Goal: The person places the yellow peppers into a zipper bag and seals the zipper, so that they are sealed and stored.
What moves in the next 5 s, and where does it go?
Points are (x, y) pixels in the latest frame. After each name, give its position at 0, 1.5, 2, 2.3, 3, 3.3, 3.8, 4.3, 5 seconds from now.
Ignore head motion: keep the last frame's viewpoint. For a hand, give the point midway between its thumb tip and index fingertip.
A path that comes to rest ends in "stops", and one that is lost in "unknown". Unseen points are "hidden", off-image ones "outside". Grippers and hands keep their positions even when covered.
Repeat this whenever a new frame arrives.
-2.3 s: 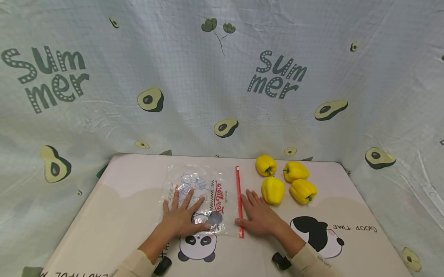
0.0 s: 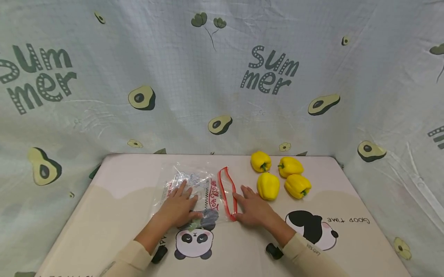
left hand: (197, 207) (213, 193) (212, 195) (215, 195) (210, 200) stops
right hand: (230, 205) (230, 206) (230, 205) (229, 205) (230, 205) (230, 205) (230, 204) (234, 193) (243, 183)

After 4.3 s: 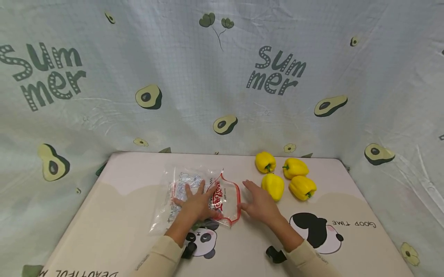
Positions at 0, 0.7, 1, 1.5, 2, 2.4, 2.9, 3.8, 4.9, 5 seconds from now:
yellow bell pepper: (273, 186) (273, 186) (273, 186) (273, 186) (272, 185) (271, 185) (270, 186) (261, 186) (249, 189) (247, 189)
right hand: (238, 193) (248, 184) (255, 181) (265, 180) (271, 181) (271, 185) (270, 185) (261, 184) (248, 187) (247, 188)

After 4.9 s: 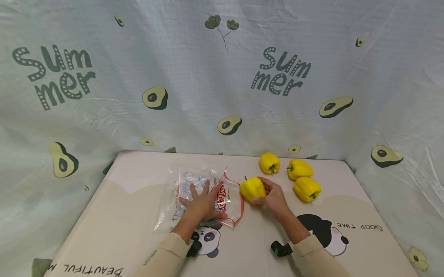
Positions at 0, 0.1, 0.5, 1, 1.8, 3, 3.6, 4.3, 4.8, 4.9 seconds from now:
yellow bell pepper: (253, 189) (251, 189) (249, 191) (245, 192) (237, 193) (230, 193) (228, 190) (225, 187) stops
right hand: (252, 188) (251, 188) (248, 189) (244, 189) (236, 191) (229, 192) (230, 191) (227, 187) stops

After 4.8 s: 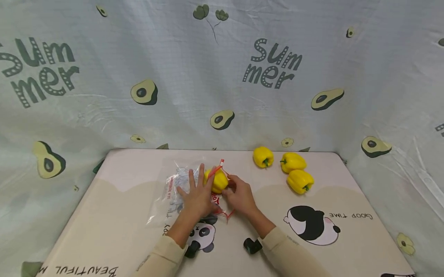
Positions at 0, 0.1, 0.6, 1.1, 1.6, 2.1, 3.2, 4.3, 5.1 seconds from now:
yellow bell pepper: (217, 181) (217, 180) (215, 176) (212, 173) (210, 172) (205, 172) (200, 169) stops
right hand: (222, 183) (221, 181) (219, 179) (218, 179) (218, 177) (215, 176) (210, 180) (232, 176) (259, 172)

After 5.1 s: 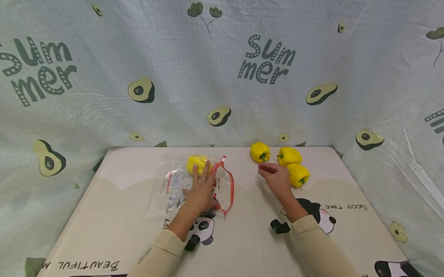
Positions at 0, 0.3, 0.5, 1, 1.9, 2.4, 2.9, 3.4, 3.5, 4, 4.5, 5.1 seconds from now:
yellow bell pepper: (298, 175) (298, 175) (298, 175) (298, 175) (294, 174) (289, 175) (283, 174) (276, 175) (273, 176) (266, 176) (259, 177) (249, 177)
right hand: (256, 167) (265, 165) (272, 163) (292, 160) (297, 173) (292, 174) (286, 173) (278, 173) (277, 174) (267, 175) (260, 176) (251, 175)

